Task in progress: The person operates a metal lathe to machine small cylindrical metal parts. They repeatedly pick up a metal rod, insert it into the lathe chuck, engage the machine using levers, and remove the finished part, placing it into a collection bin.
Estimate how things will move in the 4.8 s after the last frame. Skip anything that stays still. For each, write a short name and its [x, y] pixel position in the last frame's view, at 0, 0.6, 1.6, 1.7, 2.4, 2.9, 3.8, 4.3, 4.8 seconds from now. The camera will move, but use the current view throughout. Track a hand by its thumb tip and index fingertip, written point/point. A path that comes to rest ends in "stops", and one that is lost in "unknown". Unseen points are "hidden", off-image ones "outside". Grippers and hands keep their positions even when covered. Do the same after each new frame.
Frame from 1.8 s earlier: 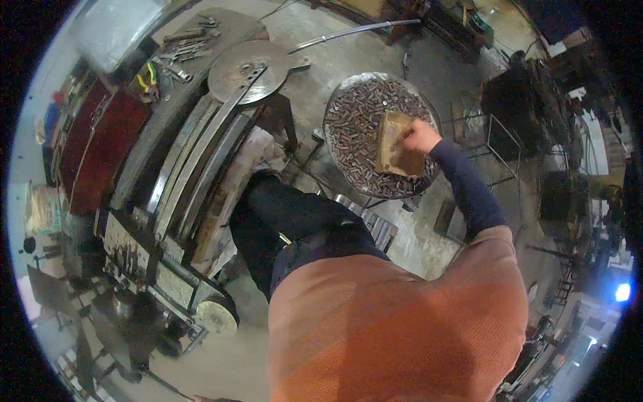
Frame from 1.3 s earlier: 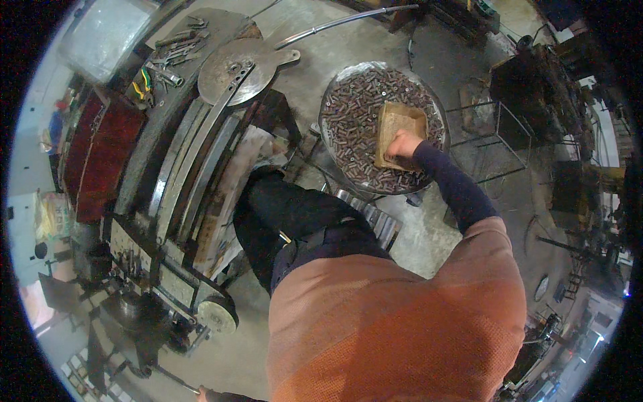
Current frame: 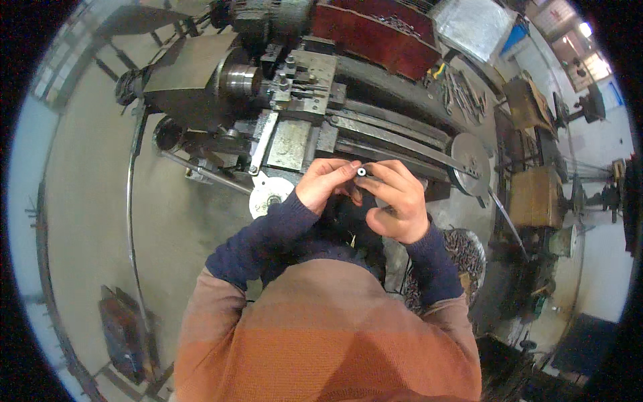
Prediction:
small hollow metal cylinder: [361, 172] [338, 166] [336, 169] [337, 169] [318, 156] [269, 90] [275, 88] hidden hidden
long steel chuck lever: [131, 213] [131, 213] [131, 213] [131, 213] [131, 213] [131, 213] [99, 196] stops
left hand: [354, 164]/[363, 176] [341, 171]/[330, 176] [328, 166]/[335, 186] [328, 166]/[335, 186] [315, 155]/[318, 166] [148, 176]/[140, 165] [96, 218]/[94, 211] [187, 174]/[183, 175] [179, 179]/[174, 174]
right hand: [375, 209]/[365, 178] [354, 203]/[341, 177] [353, 202]/[337, 178] [353, 202]/[337, 178] [334, 185]/[320, 169] [280, 96]/[273, 87] [278, 93]/[275, 84] [336, 90]/[326, 67] [493, 197]/[498, 187]

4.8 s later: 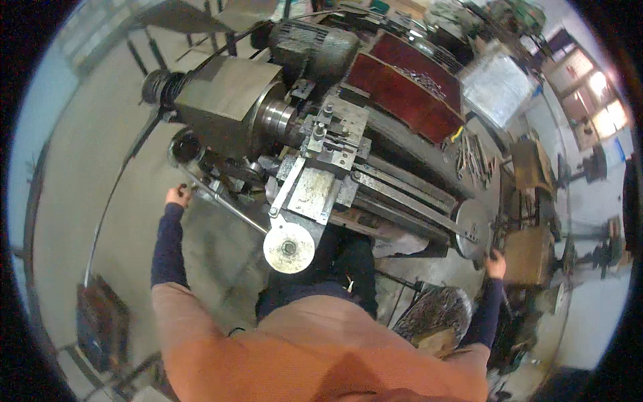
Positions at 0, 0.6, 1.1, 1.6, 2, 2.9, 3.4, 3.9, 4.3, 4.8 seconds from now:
long steel chuck lever: [113, 189] [113, 189] [113, 189] [113, 189] [113, 189] [113, 189] [113, 189] [113, 189] [113, 189] [129, 194]
steel cross-slide lever with pale disc: [224, 202] [232, 205] [229, 206] [220, 227] [216, 249] [205, 242] [218, 239] stops
steel carriage lever with large disc: [499, 276] [482, 296] [474, 293] [484, 289] [474, 296] [500, 276] [506, 276] stops
steel lathe carriage with tool post: [338, 134] [339, 131] [337, 132] [335, 144] stops
left hand: [187, 191]/[184, 184] [202, 167]/[195, 166] [197, 168]/[194, 169] [174, 203]/[170, 205] [169, 237]/[167, 239] [147, 223]/[144, 223] [201, 185]/[195, 181] [206, 187]/[202, 186] [159, 170]/[158, 164] [121, 232]/[118, 242]
right hand: [487, 260]/[494, 251] [475, 297]/[480, 301] [470, 297]/[476, 300] [479, 289]/[484, 294] [467, 304]/[472, 308] [491, 269]/[497, 269] [466, 290]/[477, 283] [479, 264]/[485, 256] [377, 140]/[372, 120] [297, 124]/[297, 118]

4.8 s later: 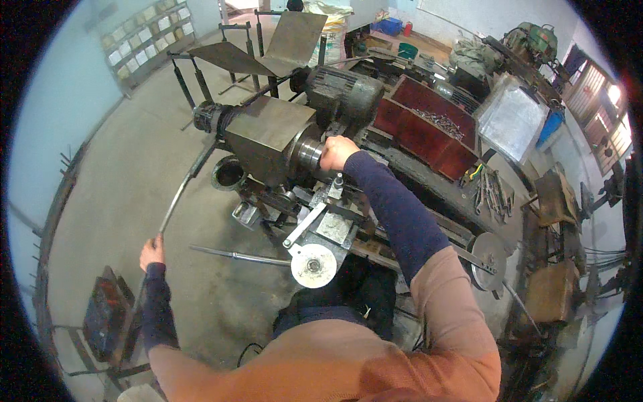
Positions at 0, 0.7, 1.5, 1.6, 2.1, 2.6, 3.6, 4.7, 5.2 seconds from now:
small brown cardboard tray: [446, 375] [446, 375] [446, 375] [445, 377] [449, 381] outside outside [499, 189] [499, 189]
long steel chuck lever: [174, 204] [197, 187] stops
left hand: [160, 236]/[154, 245] [233, 236]/[228, 225] [244, 230]/[245, 228] [245, 229]/[246, 227] [247, 224]/[246, 223] [249, 223]/[248, 221] [252, 232]/[250, 232] [246, 233]/[245, 232] [243, 228]/[242, 227]
right hand: [327, 162]/[328, 157] [448, 155]/[449, 144] [419, 393]/[430, 390] [403, 387]/[415, 384] [410, 395]/[419, 396] outside outside [497, 249]/[503, 241] [461, 385]/[464, 383]

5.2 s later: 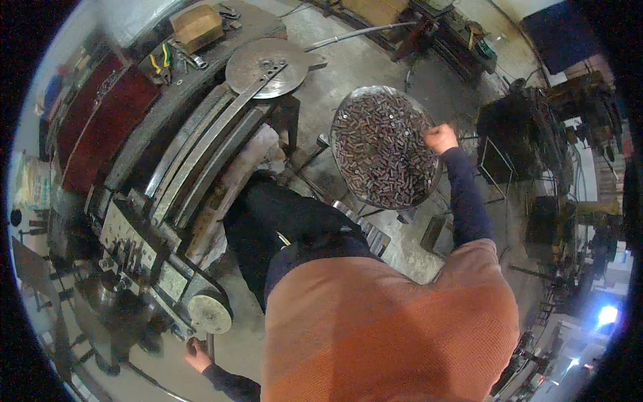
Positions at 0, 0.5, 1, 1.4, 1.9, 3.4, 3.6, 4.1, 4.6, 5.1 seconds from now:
small hollow metal cylinder: hidden hidden [391, 127] [390, 124] [292, 133] [113, 267] [119, 262] [120, 267] [117, 264] hidden
long steel chuck lever: [151, 381] [151, 381] [151, 381] [151, 381] [151, 381] [151, 381] [191, 396] [186, 394] outside outside
left hand: [192, 340]/[193, 339] [190, 338]/[190, 337] [191, 338]/[191, 337] [192, 337]/[191, 337] [182, 327]/[178, 319] [177, 398]/[170, 396] outside outside outside [185, 324]/[180, 325]
right hand: [424, 138]/[423, 132] [393, 141]/[391, 128] [394, 137]/[391, 129] [393, 130]/[389, 123] [318, 148]/[303, 144] [115, 264]/[113, 258] [120, 260]/[118, 252] [118, 265]/[116, 260] [116, 262]/[115, 257] [141, 164]/[128, 163]

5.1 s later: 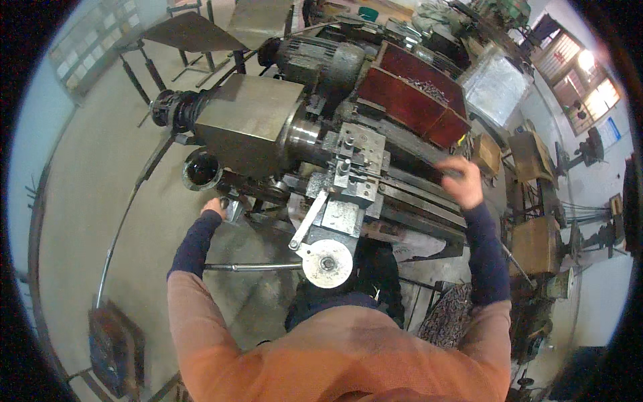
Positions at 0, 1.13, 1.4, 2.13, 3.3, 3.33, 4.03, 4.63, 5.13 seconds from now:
steel cross-slide lever with pale disc: [244, 267] [239, 272] [239, 271] [241, 265] [263, 228] [262, 228] [269, 229] stops
steel carriage lever with large disc: [519, 267] [501, 278] [494, 285] [491, 284] [492, 287] [492, 287] [496, 285] [510, 271] [493, 285]
steel lathe carriage with tool post: [358, 164] [355, 166] [357, 165] [360, 165] [363, 151] [362, 151] [370, 152] stops
left hand: [222, 209]/[217, 202] [177, 264]/[178, 260] [174, 260]/[173, 256] [174, 251]/[173, 246] [213, 189]/[213, 190] stops
right hand: [445, 181]/[440, 166] [495, 280]/[500, 279] [486, 292]/[491, 292] [481, 290]/[488, 291] [487, 293]/[491, 297] [486, 293]/[490, 298] [486, 291]/[493, 293] [506, 269]/[508, 270] [484, 291]/[490, 296]

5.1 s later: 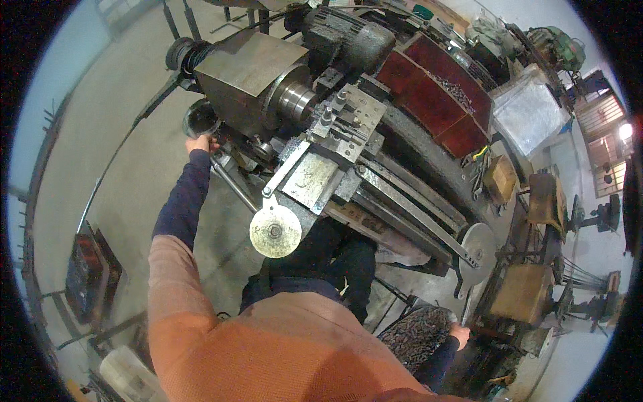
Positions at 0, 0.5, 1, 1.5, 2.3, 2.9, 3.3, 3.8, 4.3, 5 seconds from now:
small hollow metal cylinder: hidden hidden hidden hidden hidden hidden [307, 202] [311, 201] [316, 195] [313, 114]
long steel chuck lever: [111, 161] [111, 161] [111, 161] [111, 161] [131, 149] [129, 181] stops
steel cross-slide lever with pale disc: [228, 181] [227, 181] [208, 168] stops
steel carriage lever with large disc: [464, 320] [490, 307] [491, 320] stops
left hand: [208, 136]/[208, 137] [209, 135]/[209, 137] [203, 158]/[195, 151] [220, 162]/[214, 158] [126, 170]/[120, 177] [248, 165]/[253, 169] [294, 200]/[309, 210] [296, 199]/[312, 210] [311, 202]/[307, 199] [166, 158]/[165, 143]
right hand: [456, 323]/[461, 331] [487, 307]/[490, 308] [449, 318]/[463, 316] [470, 289]/[474, 283] [303, 114]/[312, 104] [304, 212]/[293, 192] [320, 238]/[304, 218] [328, 235]/[309, 212] [322, 237]/[313, 210] [322, 124]/[321, 114]

